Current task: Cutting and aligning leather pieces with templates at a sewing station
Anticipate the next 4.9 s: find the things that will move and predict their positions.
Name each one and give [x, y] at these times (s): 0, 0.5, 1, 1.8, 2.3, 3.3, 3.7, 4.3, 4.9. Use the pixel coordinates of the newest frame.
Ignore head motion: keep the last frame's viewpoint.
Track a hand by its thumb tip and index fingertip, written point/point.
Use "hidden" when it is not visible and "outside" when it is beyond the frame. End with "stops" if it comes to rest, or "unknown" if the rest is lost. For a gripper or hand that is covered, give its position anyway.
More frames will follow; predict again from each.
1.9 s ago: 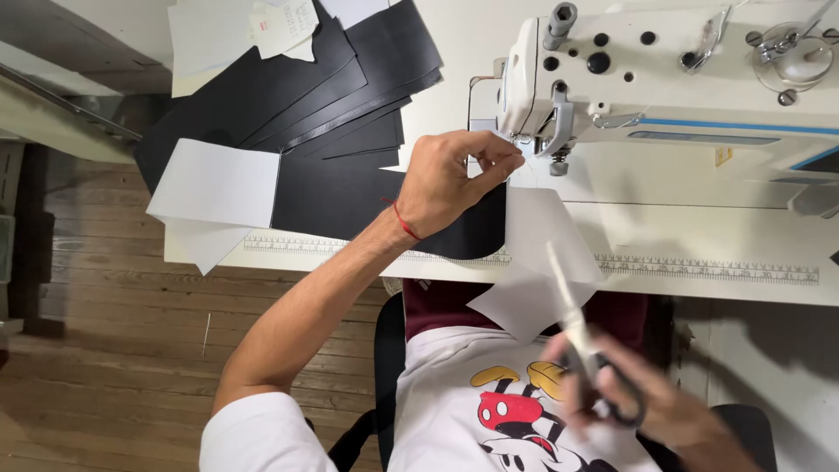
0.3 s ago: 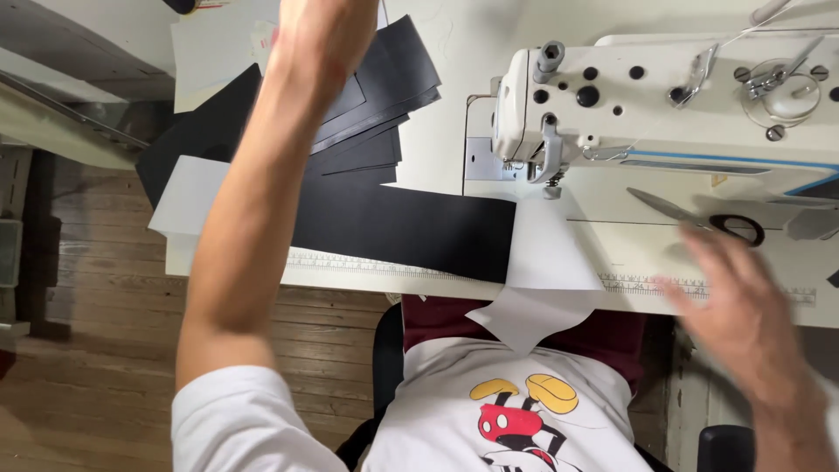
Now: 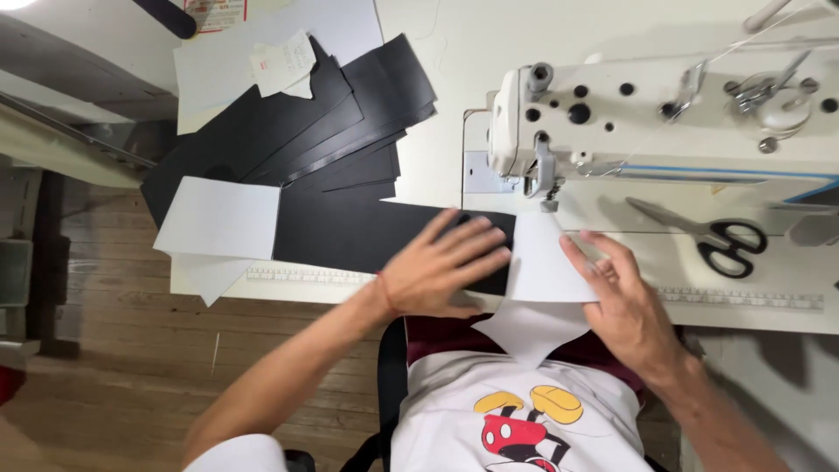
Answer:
black leather strip with white ends: [391, 239] [389, 227] [387, 230] [383, 220] [382, 206] [383, 201] stops
left hand: [486, 291]/[506, 242] [483, 264]/[496, 246] [469, 267]/[488, 253] [504, 240]/[509, 200] [491, 215]/[484, 143] [501, 231]/[504, 182] stops
right hand: [586, 286]/[565, 241] [630, 280]/[589, 241] [499, 281]/[498, 233] [493, 278]/[499, 222] [488, 277]/[502, 210] [482, 272]/[501, 201] [480, 271]/[501, 200] [530, 212]/[532, 183] [587, 204]/[594, 175]

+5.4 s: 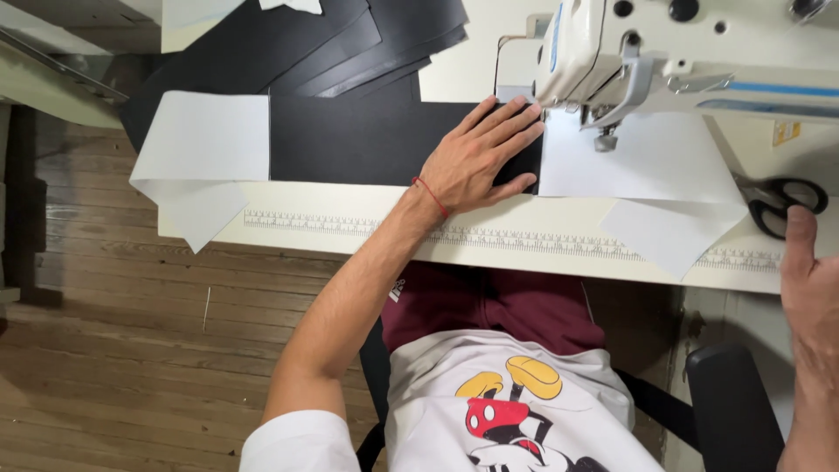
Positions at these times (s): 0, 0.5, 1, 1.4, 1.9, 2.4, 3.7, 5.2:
black leather strip with white ends: [404, 142] [404, 138] [404, 144] [407, 137] [414, 135] [434, 146] [421, 133] [405, 110]
left hand: [537, 178]/[545, 122] [534, 184]/[546, 128] [535, 183]/[537, 130] [537, 175]/[538, 122] [539, 170]/[529, 135] [540, 172]/[538, 130] [545, 169]/[539, 124] [538, 136]/[535, 100]

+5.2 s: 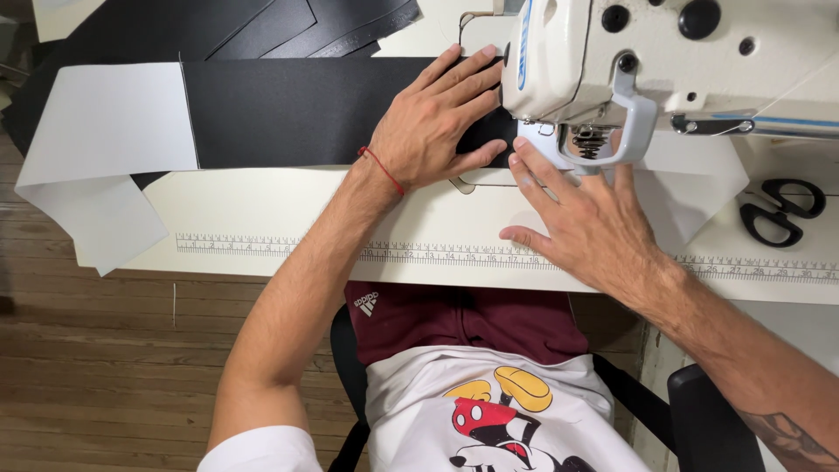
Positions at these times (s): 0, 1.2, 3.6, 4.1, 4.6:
black leather strip with white ends: [347, 111] [356, 88] [356, 68] [350, 63] [348, 61]
left hand: [508, 139]/[503, 94] [519, 125]/[517, 64] [505, 93]/[513, 41] [504, 93]/[518, 29] [506, 93]/[511, 39]
right hand: [503, 234]/[514, 154] [517, 215]/[522, 135] [774, 243]/[817, 262] unknown

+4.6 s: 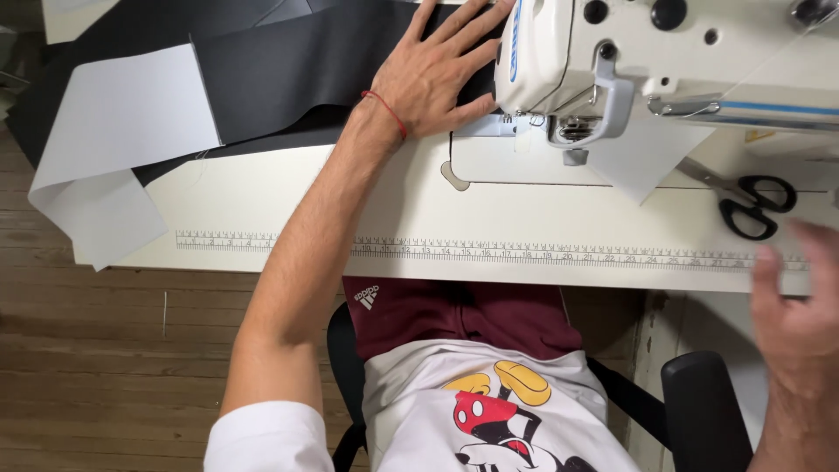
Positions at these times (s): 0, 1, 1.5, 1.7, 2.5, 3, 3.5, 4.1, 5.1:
black-handled scissors: [734, 193] [717, 220] [476, 286] [414, 188] [524, 259] [330, 284] [277, 252] [572, 297] [690, 209]
black leather strip with white ends: [347, 66] [352, 110] [311, 139] [329, 146] [301, 171] [256, 154] [221, 156] [227, 194] [163, 370]
left hand: [496, 96]/[500, 46] outside [299, 18]/[270, 58] [299, 56]/[283, 81] [238, 148]/[240, 125] [235, 161]/[248, 151] [186, 187]/[189, 187] [453, 372]/[436, 348] outside
right hand: [755, 241]/[770, 221] [732, 246]/[768, 200] [507, 303]/[449, 297] [449, 197]/[386, 204] [518, 293]/[504, 258] [361, 310]/[336, 313] [311, 275]/[276, 278] [549, 310]/[523, 277] [404, 361]/[373, 258]

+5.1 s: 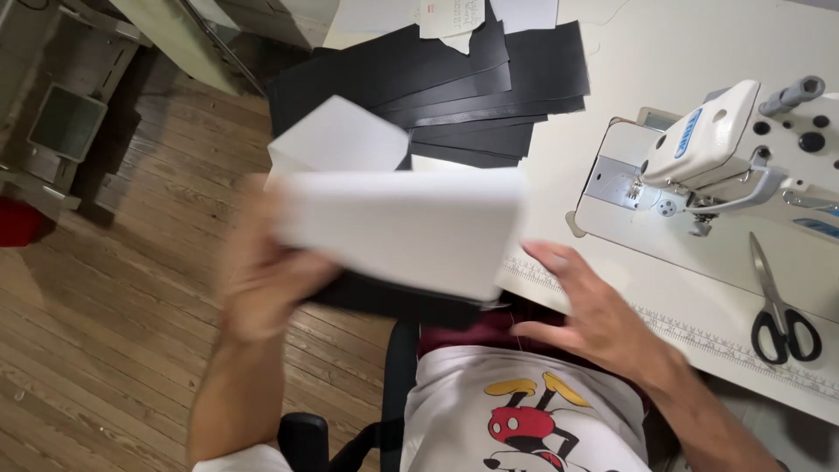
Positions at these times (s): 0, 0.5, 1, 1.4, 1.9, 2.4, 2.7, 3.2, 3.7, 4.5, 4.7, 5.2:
black leather strip with white ends: [387, 256] [85, 417] outside outside [340, 431] [350, 413] stops
stack of black leather pieces: [459, 108] [459, 108] [459, 108] [459, 108] [459, 108] [459, 108] [459, 108] [425, 120] [417, 108] [424, 114] [424, 126] [424, 126]
black leather rectangle: [380, 72] [380, 72] [380, 72] [380, 72] [380, 72] [380, 72] [380, 72] [378, 88] [368, 99] [378, 112] stops
small paper notes: [451, 18] [451, 18] [451, 18] [451, 18] [451, 18] [451, 18] [451, 18] [451, 18] [442, 76] [458, 102] stops
white rectangular sheet: [406, 13] [406, 13] [406, 13] [406, 13] [406, 13] [406, 13] [406, 13] [406, 13] [406, 13] [406, 13] outside outside
right hand: [514, 338]/[522, 249] [307, 363]/[284, 340] outside [354, 382]/[350, 390] [345, 375]/[331, 380] [377, 371]/[364, 351] [427, 355]/[413, 323] [477, 188]/[501, 128] [477, 173]/[521, 81] [457, 201]/[472, 159] [455, 203]/[469, 164] [502, 222]/[523, 150]

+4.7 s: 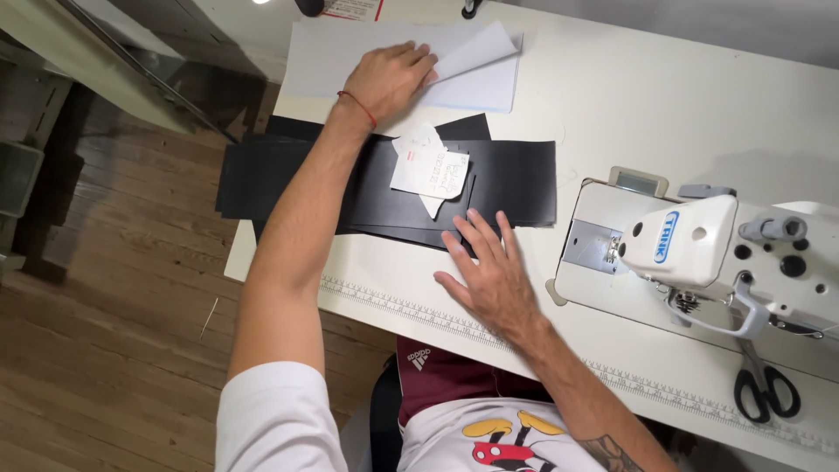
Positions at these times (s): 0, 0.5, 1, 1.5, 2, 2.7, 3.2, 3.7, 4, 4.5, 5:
black leather rectangle: [351, 184] [351, 184] [351, 184] [351, 184] [334, 190] [396, 207] [474, 355] outside outside outside outside
small paper notes: [430, 170] [430, 170] [430, 170] [424, 112] [408, 73] stops
white rectangular sheet: [413, 59] [362, 130] outside outside [594, 413] [550, 344] [556, 395] outside outside outside outside
left hand: [435, 79]/[429, 68] [394, 222]/[400, 210] [450, 266]/[442, 235] [393, 126]/[398, 122] [444, 224]/[439, 169] [363, 203]/[331, 239] [513, 381]/[538, 354] outside outside outside outside
right hand: [435, 278]/[446, 237] [489, 322]/[503, 236] [621, 456]/[599, 466] outside [613, 410]/[625, 358] [600, 351]/[608, 309] [596, 409]/[602, 371] outside outside outside outside

